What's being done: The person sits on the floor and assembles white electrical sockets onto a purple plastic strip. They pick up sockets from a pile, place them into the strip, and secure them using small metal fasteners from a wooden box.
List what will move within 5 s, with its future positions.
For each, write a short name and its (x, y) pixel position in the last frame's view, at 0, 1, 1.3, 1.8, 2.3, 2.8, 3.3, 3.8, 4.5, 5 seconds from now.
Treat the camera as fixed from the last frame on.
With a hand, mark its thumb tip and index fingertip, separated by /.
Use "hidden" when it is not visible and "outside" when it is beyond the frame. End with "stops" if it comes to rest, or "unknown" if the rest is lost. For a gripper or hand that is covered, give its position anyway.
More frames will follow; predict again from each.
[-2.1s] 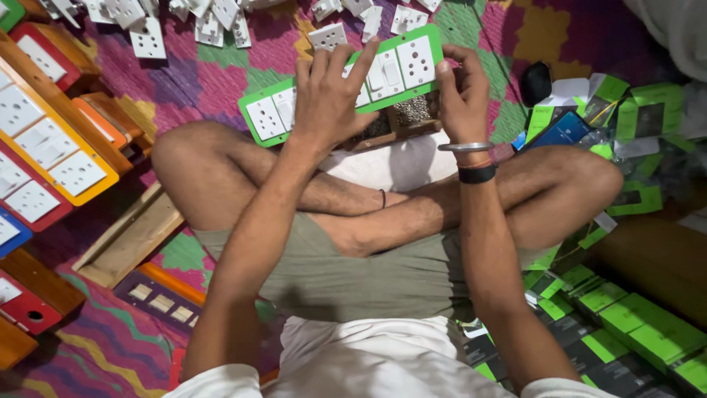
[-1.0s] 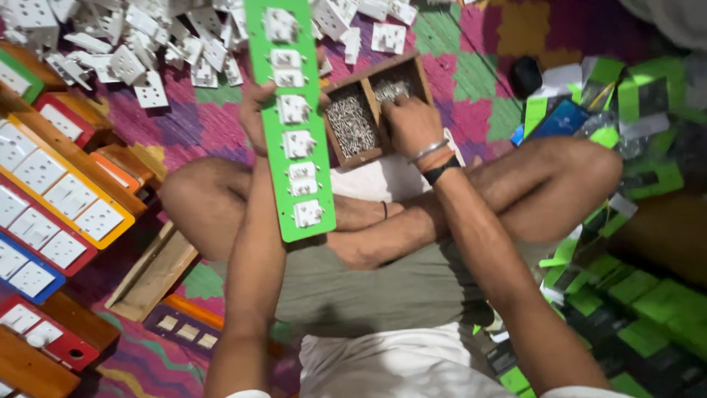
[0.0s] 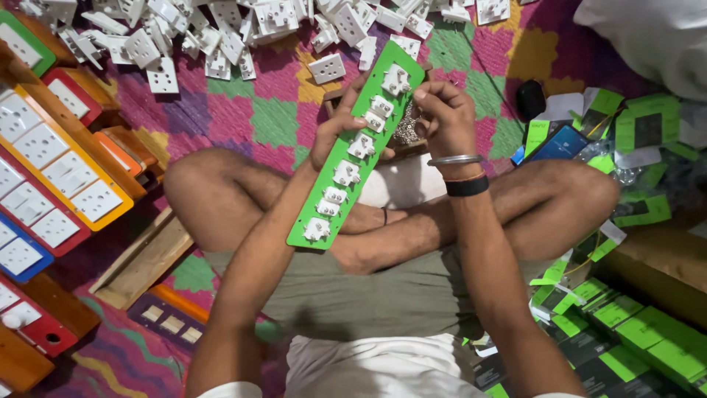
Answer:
green switch plate with white sockets: (358, 146) (348, 150) (349, 155) (348, 148) (349, 152) (343, 153) (346, 145) (357, 160) stops
left hand: (359, 121)/(374, 72) (349, 106)/(383, 105) (349, 109)/(383, 98) (340, 103)/(390, 96) (343, 109)/(385, 101) (341, 106)/(351, 65) (359, 106)/(370, 66) (382, 137)/(395, 98) (387, 142)/(401, 102) (384, 138)/(394, 98)
right hand: (421, 91)/(419, 92) (406, 85)/(413, 78) (401, 90)/(409, 82) (414, 96)/(407, 69) (432, 86)/(403, 80) (399, 135)/(402, 133) (407, 117)/(406, 112) (419, 105)/(420, 96) (417, 109)/(417, 104) (413, 104)/(417, 96)

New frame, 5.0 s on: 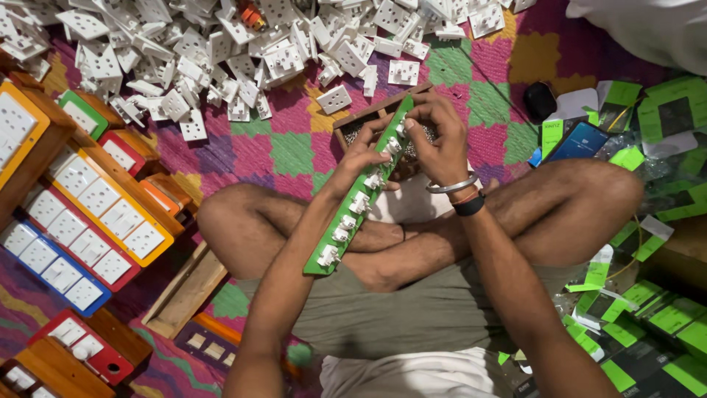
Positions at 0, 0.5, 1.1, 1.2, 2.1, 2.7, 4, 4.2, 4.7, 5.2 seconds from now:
green switch plate with white sockets: (362, 182) (365, 184) (368, 185) (371, 184) outside (170, 309) (16, 275) (35, 272) hidden hidden
purple plastic strip: (208, 347) (208, 347) (208, 347) (208, 347) (208, 347) (208, 347) (208, 347) (208, 347) (179, 376) (180, 326)
long wooden switchboard base: (186, 291) (186, 291) (186, 291) (186, 291) (186, 291) hidden (114, 230) (130, 226) hidden hidden
long wooden switchboard base: (218, 328) (218, 328) (218, 328) (218, 328) (218, 328) (218, 328) (218, 328) (218, 328) (218, 328) (180, 302)
left hand: (386, 157)/(393, 118) (388, 159)/(399, 118) (394, 164)/(404, 122) (394, 166)/(404, 126) (139, 331)/(52, 305) (233, 285)/(194, 256) (107, 261)/(44, 215) (108, 266)/(32, 259) (243, 325)/(204, 362) (235, 289)/(185, 279)
right hand: (410, 121)/(413, 114) (419, 107)/(424, 101) (414, 122)/(434, 106) (429, 115)/(441, 104) (399, 112)/(401, 100) (359, 137)/(364, 132) (362, 161)/(364, 144) (362, 159)/(363, 145) (352, 152)/(353, 147) (349, 159)/(351, 150)

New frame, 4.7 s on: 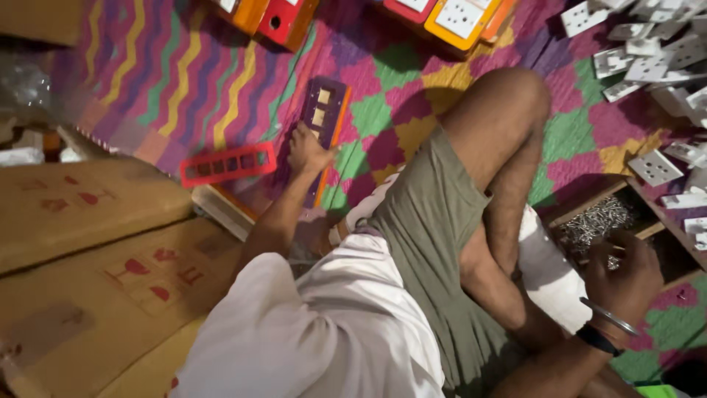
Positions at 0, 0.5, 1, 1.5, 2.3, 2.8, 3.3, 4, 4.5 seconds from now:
purple plastic strip: (316, 127) (376, 117) (379, 118) (392, 110) outside outside outside outside outside
white electrical socket: hidden hidden hidden hidden hidden hidden hidden (689, 271) (653, 241)
long wooden switchboard base: (335, 138) (396, 108) (381, 122) (408, 129) stops
left hand: (340, 154)/(294, 126) (379, 138)/(381, 86) (365, 149)/(362, 89) (388, 138)/(384, 99) (650, 285)/outside outside (682, 30)/outside (704, 190)/outside (685, 236)/outside
right hand: (602, 247)/(609, 248) (598, 248)/(611, 250) (594, 251)/(604, 252) (598, 252)/(606, 246) outside outside outside (679, 284)/(698, 286) (649, 251)/(672, 266)

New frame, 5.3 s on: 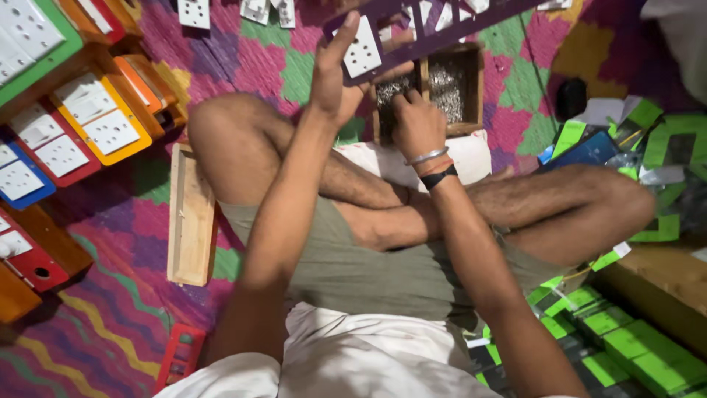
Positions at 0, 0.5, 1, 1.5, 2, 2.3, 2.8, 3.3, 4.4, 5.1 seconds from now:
purple plastic strip: (447, 22) (457, 21) (475, 40) (458, 41) (421, 51) (377, 54) (430, 42) (478, 70) (487, 82) (488, 74)
white electrical socket: (359, 48) (369, 52) (390, 65) (394, 71) (372, 60) (351, 54) (371, 60) (398, 82) (413, 92) (416, 89)
left hand: (348, 17)/outside (345, 17)/(389, 3) (376, 34)/(410, 20) (393, 51)/(415, 32) (355, 33)/(379, 31) (330, 31)/(355, 31) (354, 33)/(388, 28) (390, 50)/(421, 47) (402, 61)/(424, 75) (400, 55)/(430, 53)
right hand: (402, 115)/(399, 108) (407, 96)/(413, 95) (399, 95)/(397, 86) (398, 91)/(406, 100) (401, 94)/(410, 96) (392, 115)/(386, 109) (418, 100)/(413, 90) (429, 95)/(432, 84) (430, 87)/(432, 83) (438, 83)/(451, 95)

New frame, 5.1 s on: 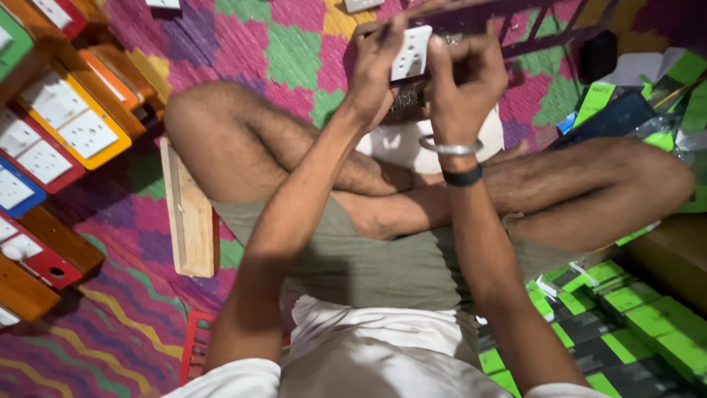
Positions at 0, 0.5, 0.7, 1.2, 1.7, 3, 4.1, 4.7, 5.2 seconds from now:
purple plastic strip: (497, 29) (561, 16) (554, 17) (415, 10) outside (413, 3) outside outside outside
white electrical socket: (411, 53) (445, 43) (455, 57) (400, 3) outside outside (403, 5) (402, 6) (413, 13)
left hand: (388, 13)/(428, 5) (436, 95)/(424, 15) (427, 74)/(464, 52) (394, 19)/outside (372, 8)/outside (389, 20)/outside (394, 25)/outside (396, 26)/outside (404, 33)/outside
right hand: (437, 43)/(454, 57) (551, 19)/(537, 28) (560, 11)/(547, 27) (491, 23)/(501, 20) (436, 76)/(434, 66) (458, 72)/(451, 59) (437, 60)/(431, 52) (450, 51)/(452, 42) (434, 35)/(443, 31)

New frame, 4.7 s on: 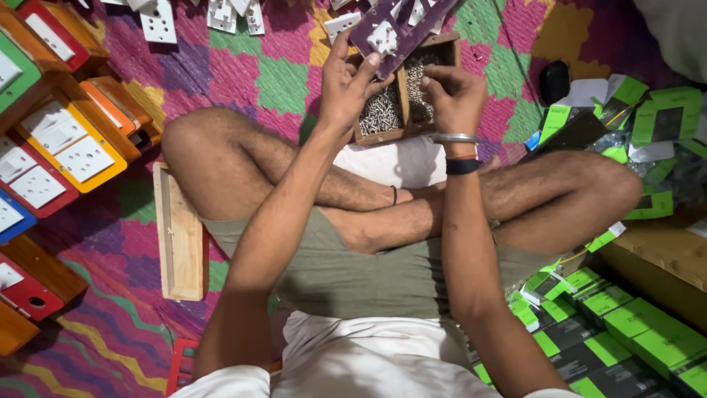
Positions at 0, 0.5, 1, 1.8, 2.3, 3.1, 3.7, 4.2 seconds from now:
purple plastic strip: (409, 20) (419, 21) (427, 15) outside outside outside outside outside
white electrical socket: (382, 39) (392, 45) (397, 45) (397, 36) (399, 34) (388, 22) (390, 21) (384, 15)
left hand: (378, 55)/(365, 24) (385, 61)/(375, 28) (388, 65)/(378, 30) (389, 57)/(380, 27) (393, 51)/(386, 26) (383, 44)/(376, 19) (387, 44)/(378, 13) (375, 36)/outside
right hand: (427, 77)/(427, 69) (412, 63)/(419, 59) (410, 65)/(417, 59) (409, 59)/(415, 52) (413, 51)/(423, 46) (391, 77)/(409, 45) (409, 72)/(419, 47) (424, 66)/(422, 50)

